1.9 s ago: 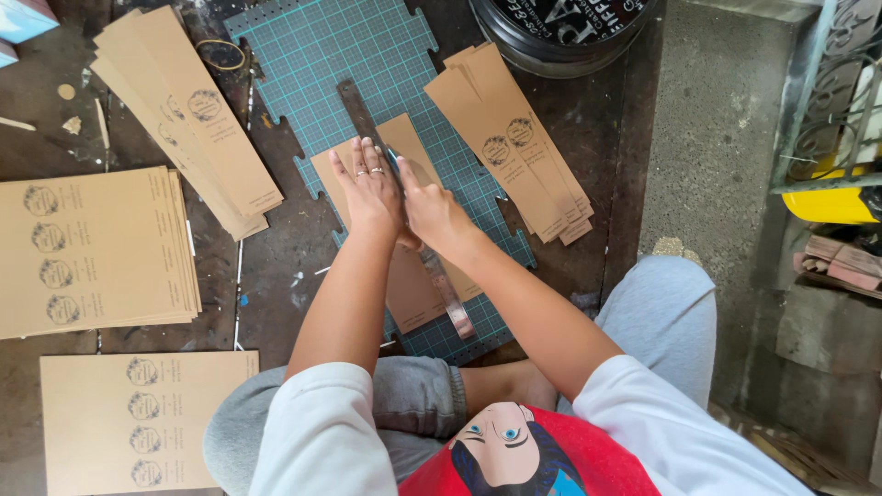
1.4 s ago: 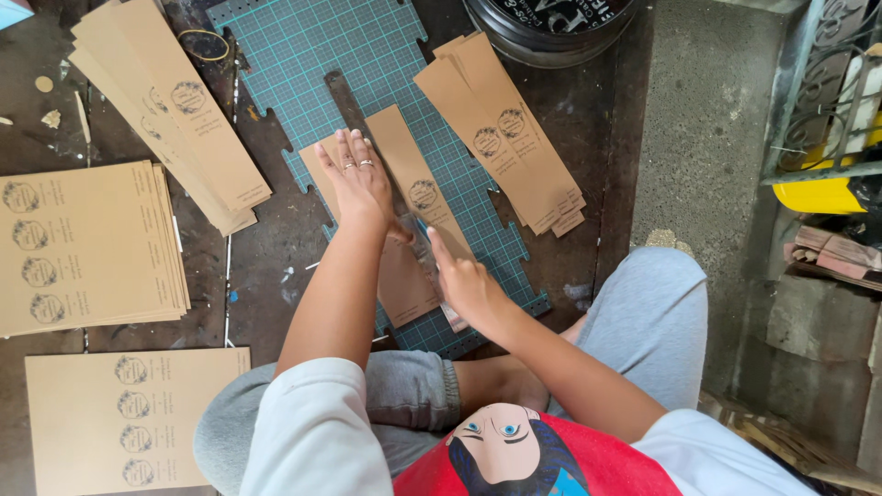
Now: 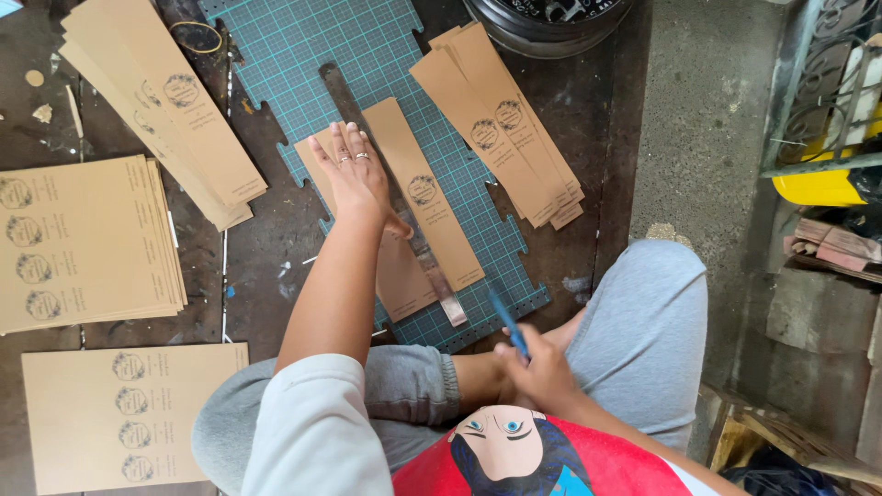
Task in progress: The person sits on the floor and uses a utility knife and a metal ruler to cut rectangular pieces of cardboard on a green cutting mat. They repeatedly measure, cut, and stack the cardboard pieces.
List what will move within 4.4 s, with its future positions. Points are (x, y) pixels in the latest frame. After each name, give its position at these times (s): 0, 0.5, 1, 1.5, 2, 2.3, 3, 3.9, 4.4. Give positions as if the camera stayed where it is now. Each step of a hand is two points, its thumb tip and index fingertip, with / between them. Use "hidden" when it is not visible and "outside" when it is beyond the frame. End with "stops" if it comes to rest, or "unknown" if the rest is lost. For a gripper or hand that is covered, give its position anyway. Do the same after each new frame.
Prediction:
blue utility knife: (511, 328) (464, 238) (468, 224) (450, 223) (490, 178) (542, 130) (433, 268) (444, 262) (477, 231)
narrow printed cardboard strip: (423, 193) (419, 195) (420, 194) (417, 191) (448, 163) (484, 138) stops
left hand: (412, 239)/(364, 133) (402, 237)/(363, 138) (402, 239)/(363, 138) (402, 239)/(362, 139) (400, 239)/(361, 140) (400, 243)/(360, 141) (406, 237)/(355, 141) (410, 257)/(338, 249) (411, 264)/(338, 254)
right hand: (502, 349)/(507, 332) (455, 280)/(469, 259) (455, 262)/(473, 240) (437, 260)/(464, 234) (476, 215)/(498, 193) (543, 156)/(556, 140) (433, 299)/(449, 276) (447, 293)/(464, 272) (466, 254)/(490, 238)

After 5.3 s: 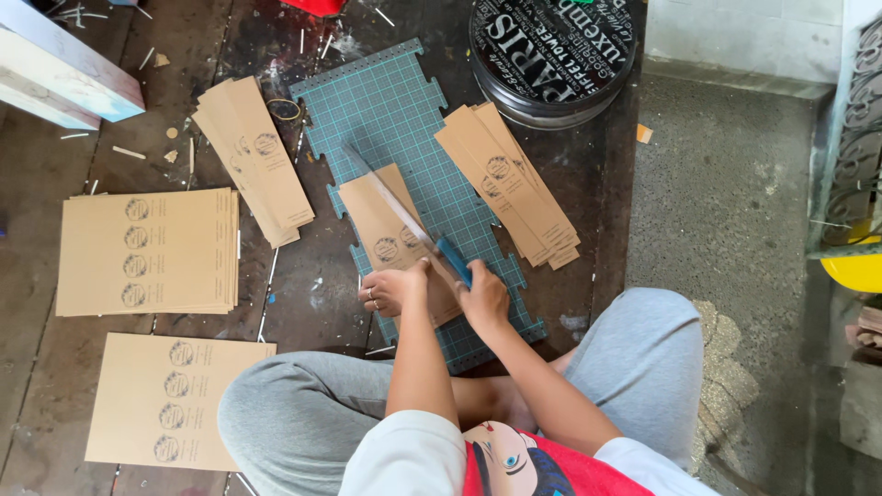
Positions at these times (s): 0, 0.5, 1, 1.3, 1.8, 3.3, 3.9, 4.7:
blue utility knife: (453, 260) (504, 234) (441, 249) (434, 247) (458, 246) (561, 255) (538, 272) (503, 287)
metal ruler: (408, 220) (453, 195) (466, 205) stops
stack of two-logo cardboard pieces: (401, 245) (402, 246) (398, 246) (394, 243) (408, 258) (449, 250) (435, 262) (440, 245)
left hand: (427, 262)/(373, 281) (427, 263)/(375, 273) (408, 278)/(373, 272) (410, 278)/(375, 271) (415, 274)/(356, 278) (385, 257)/(375, 250) (367, 222)/(363, 210) (408, 187)/(409, 167)
right hand: (458, 286)/(467, 273) (503, 250)/(513, 244) (434, 272)/(447, 263) (430, 271)/(441, 257) (450, 271)/(451, 257) (540, 270)/(536, 245) (513, 298)/(516, 286) (491, 307)/(492, 299)

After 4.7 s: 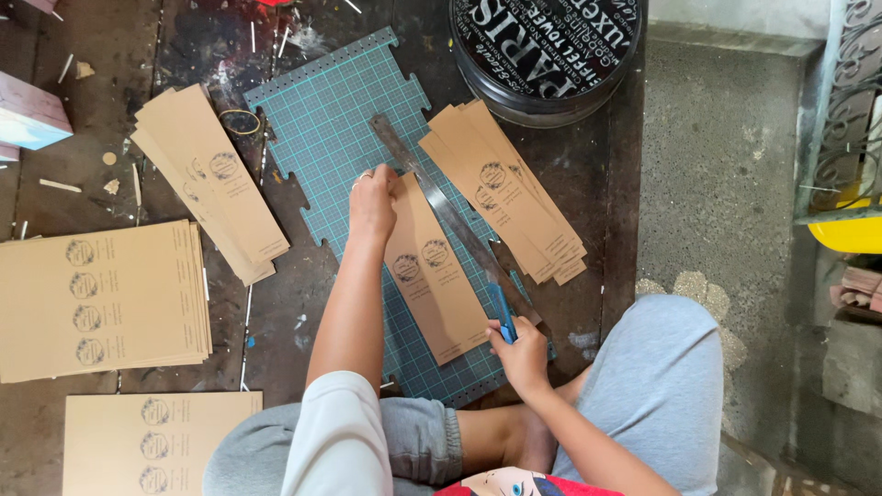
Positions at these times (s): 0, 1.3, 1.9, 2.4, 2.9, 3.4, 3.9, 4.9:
blue utility knife: (502, 310) (500, 284) (513, 268) (521, 276) (495, 319) (464, 325) (452, 330) (497, 320)
metal ruler: (452, 216) (452, 216) (452, 215) (453, 204) (431, 240) (423, 243) (418, 243) (410, 251)
left hand: (389, 201)/(388, 181) (415, 276)/(385, 203) (416, 277)/(386, 203) (417, 278)/(386, 205) (416, 277)/(387, 205) (415, 285)/(387, 214) (408, 285)/(384, 204) (403, 284)/(397, 215)
right hand: (491, 333)/(490, 324) (505, 312)/(518, 286) (508, 304)/(527, 283) (525, 297)/(529, 287) (477, 332)/(481, 321) (468, 341)/(466, 312) (465, 360)/(462, 318) (486, 341)/(500, 325)

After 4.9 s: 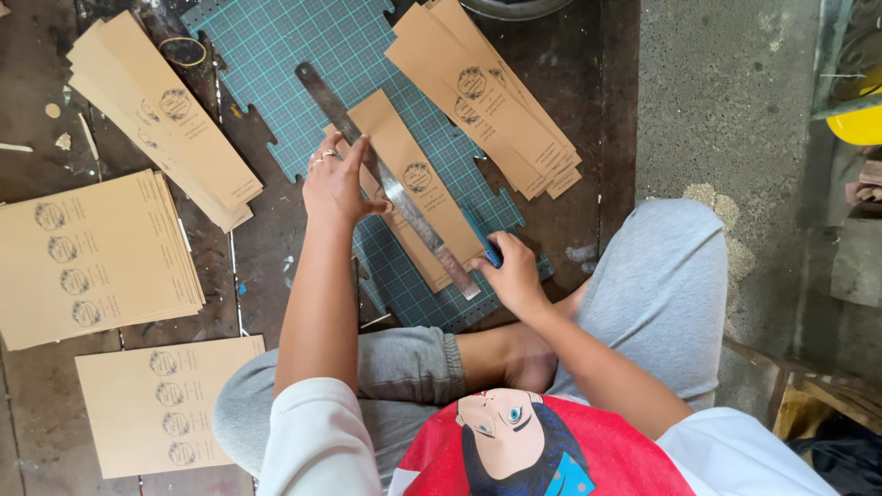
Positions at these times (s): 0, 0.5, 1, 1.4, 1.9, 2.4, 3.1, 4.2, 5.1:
blue utility knife: (484, 241) (469, 245) (467, 244) stops
right hand: (474, 264)/(487, 245) (464, 281)/(481, 251) stops

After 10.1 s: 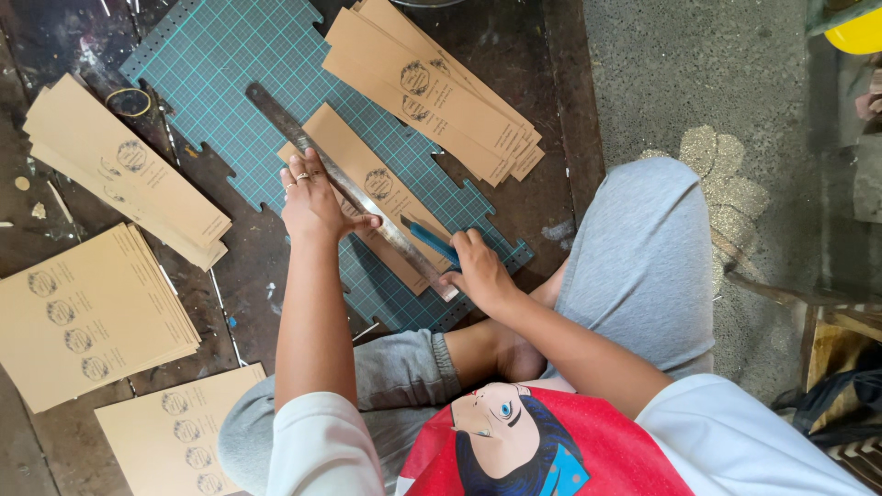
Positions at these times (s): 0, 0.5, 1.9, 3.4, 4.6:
blue utility knife: (433, 242) (433, 242) (435, 241) (311, 139) (311, 138)
metal ruler: (351, 192) (351, 191) (354, 192) (343, 196) (331, 186)
stack of two-logo cardboard pieces: (367, 198) (367, 198) (367, 200) (356, 204) (347, 197)
left hand: (380, 233)/(304, 151) (381, 233)/(304, 151) (384, 234)/(309, 148) (322, 177)/(301, 149) (311, 188)/(291, 143)
right hand: (442, 283)/(453, 248) (442, 283)/(454, 250) (443, 282)/(456, 249) (333, 162)/(337, 154) (338, 157)/(334, 156)

